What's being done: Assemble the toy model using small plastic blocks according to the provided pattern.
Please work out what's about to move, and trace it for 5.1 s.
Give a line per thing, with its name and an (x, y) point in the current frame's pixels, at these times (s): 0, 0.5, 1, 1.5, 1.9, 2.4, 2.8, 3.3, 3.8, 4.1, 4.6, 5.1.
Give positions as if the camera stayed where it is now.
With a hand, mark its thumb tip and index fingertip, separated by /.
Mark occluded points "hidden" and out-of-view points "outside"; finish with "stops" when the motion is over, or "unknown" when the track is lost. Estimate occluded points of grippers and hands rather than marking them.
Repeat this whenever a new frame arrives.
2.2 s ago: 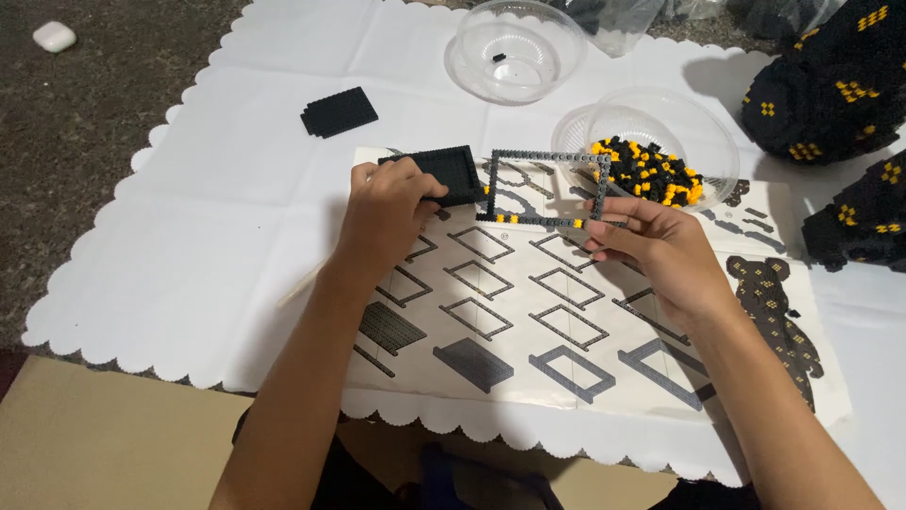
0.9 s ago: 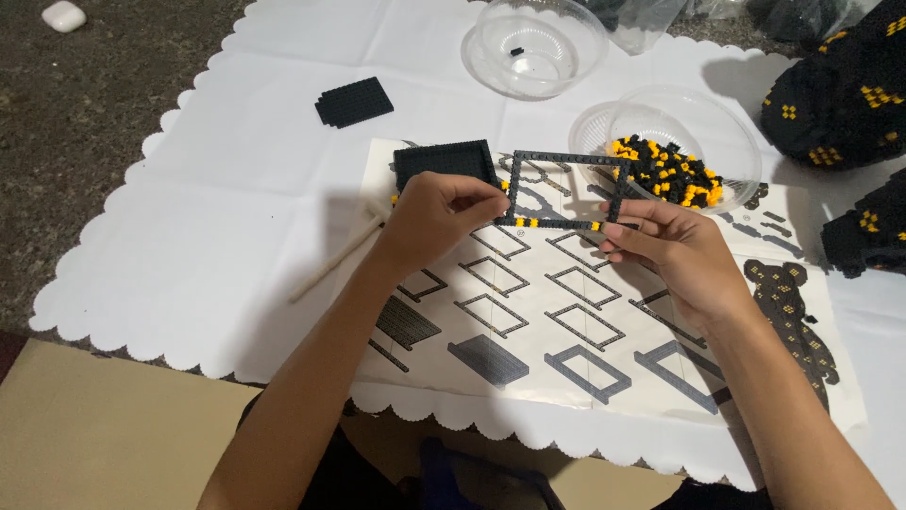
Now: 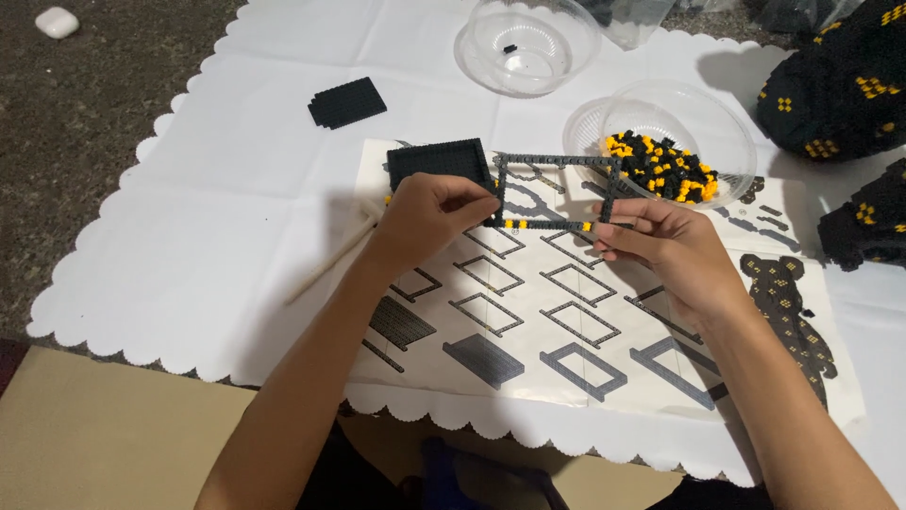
black and yellow rectangular block frame: (555, 193) (555, 194) (555, 194) (556, 192) (559, 189) (561, 189) (562, 189) (562, 186) (561, 186) (559, 183) (553, 175) (553, 173)
left hand: (495, 205)/(495, 214) (495, 206)/(498, 210) (497, 210)/(501, 208) (493, 213)/(499, 206) (495, 208)/(502, 207) (496, 210)/(505, 202) (497, 225)/(506, 196) (498, 221)/(507, 201) (492, 208)/(504, 194) (494, 210)/(506, 194) (482, 197)/(490, 181) (479, 197)/(487, 182)
right hand: (600, 232)/(602, 216) (601, 233)/(602, 215) (601, 232)/(603, 216) (602, 232)/(607, 213) (601, 230)/(606, 213) (601, 231)/(610, 213) (602, 230)/(606, 212) (604, 230)/(610, 210) (605, 226)/(611, 211) (609, 226)/(607, 209) (632, 215)/(610, 196) (638, 216)/(607, 194)

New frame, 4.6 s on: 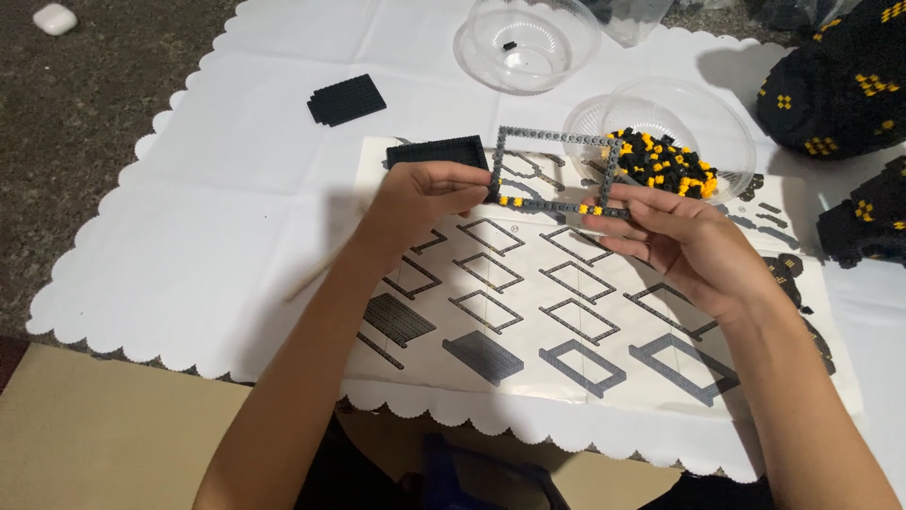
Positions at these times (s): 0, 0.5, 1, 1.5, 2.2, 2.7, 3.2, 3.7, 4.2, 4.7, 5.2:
black and yellow rectangular block frame: (553, 171) (553, 169) (555, 169) (554, 168) (553, 166) (553, 163) (554, 159) stops
left hand: (483, 194)/(490, 178) (480, 193)/(488, 178) (480, 192)/(488, 175) (480, 192)/(486, 174) (476, 184)/(484, 168) (474, 182)/(482, 167) (471, 179)/(484, 164) (469, 177)/(483, 163) (466, 172)/(480, 158) (474, 173)/(478, 157) (466, 164)/(482, 152)
right hand: (633, 211)/(610, 193) (639, 213)/(607, 190) (644, 208)/(611, 187) (634, 218)/(612, 189) (625, 223)/(608, 196) (628, 222)/(611, 195) (630, 218)/(617, 190) (633, 212)/(614, 189) (621, 229)/(606, 196) (625, 215)/(613, 195) (620, 214)/(616, 186)

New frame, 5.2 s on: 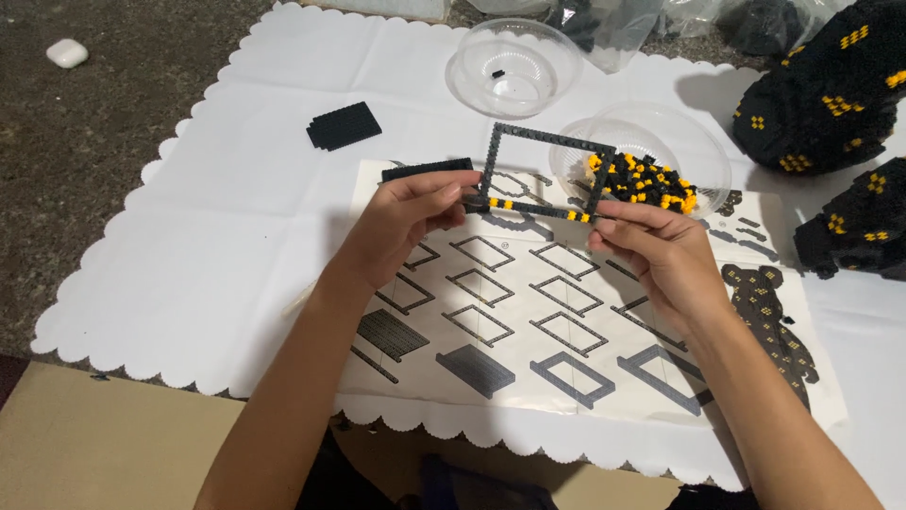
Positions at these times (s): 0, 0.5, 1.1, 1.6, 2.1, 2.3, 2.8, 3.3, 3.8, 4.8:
black and yellow rectangular block frame: (544, 174) (527, 163) (517, 164) (503, 165) (504, 168) (502, 172) (504, 169) (506, 169) (512, 176) (511, 182)
left hand: (457, 185)/(473, 174) (532, 251)/(540, 219) (541, 239)/(540, 224) (537, 233)/(534, 221) (539, 241)/(534, 224) (537, 244)/(532, 225) (535, 233)/(535, 217) (529, 225)/(536, 217) (540, 240)/(546, 215) (539, 242)/(544, 219)
right hand: (605, 231)/(601, 204) (567, 242)/(570, 212) (559, 243)/(563, 217) (544, 240)/(541, 220) (541, 245)/(536, 226) (544, 245)/(537, 229) (555, 241)/(546, 221) (561, 238)/(547, 219) (564, 242)/(555, 226) (554, 242)/(547, 228)

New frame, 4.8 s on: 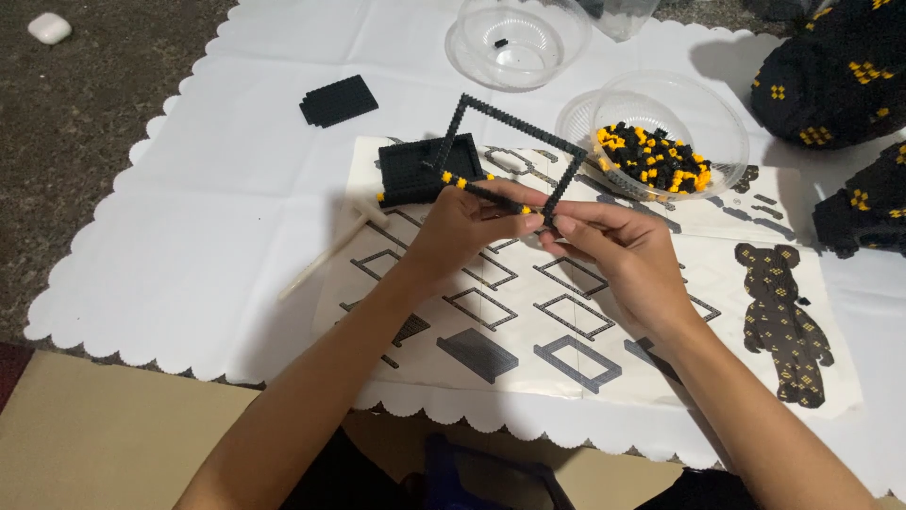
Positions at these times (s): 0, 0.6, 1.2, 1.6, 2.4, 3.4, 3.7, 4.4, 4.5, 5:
black and yellow rectangular block frame: (510, 160) (509, 164) (499, 172) (505, 234) (505, 235) (493, 168) (495, 174) (500, 171) stops
left hand: (540, 224)/(545, 199) (540, 223)/(543, 209) (538, 208)/(537, 200) (526, 200)/(530, 186) (532, 221)/(526, 193) (537, 210)/(538, 194) (529, 213)/(530, 191) (532, 217)/(532, 190) (535, 210)/(536, 186) (546, 221)/(539, 191)
right hand: (555, 224)/(548, 210) (553, 235)/(552, 210) (549, 236)/(545, 217) (543, 235)/(547, 219) (549, 246)/(563, 206) (562, 229)/(572, 200) stops

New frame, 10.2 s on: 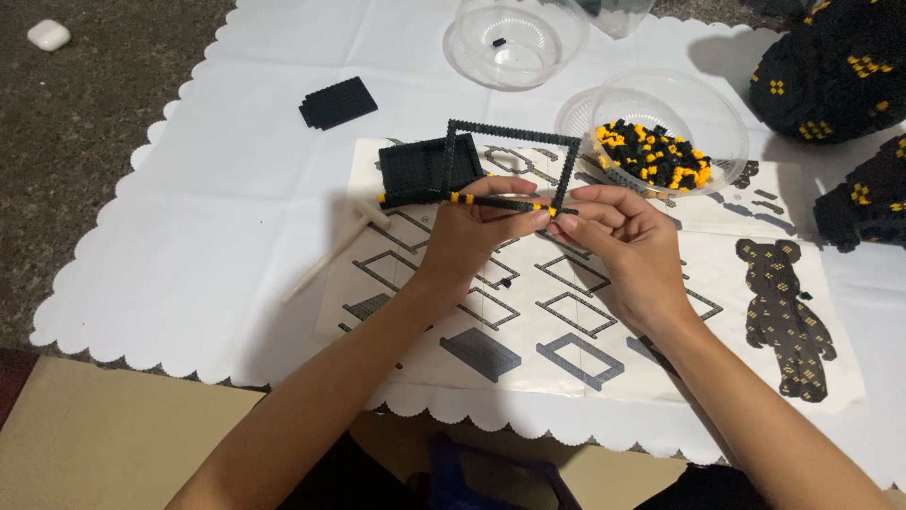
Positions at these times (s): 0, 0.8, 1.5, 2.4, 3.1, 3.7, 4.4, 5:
black and yellow rectangular block frame: (510, 169) (466, 144) (487, 155) (493, 157) (505, 165) stops
tiny black block: (505, 282) (527, 257) (532, 263) stops
left hand: (551, 215)/(538, 187) (517, 193)/(500, 165) (527, 208)/(517, 179) (532, 211)/(523, 184) (538, 219)/(531, 191) (540, 224)/(533, 196) (542, 226)/(536, 193) (540, 218)/(530, 193)
right hand: (562, 224)/(572, 193) (535, 273)/(522, 257) (573, 213)/(570, 205) (566, 219)/(571, 203) (560, 228)/(562, 205) (563, 228)/(567, 200) stops

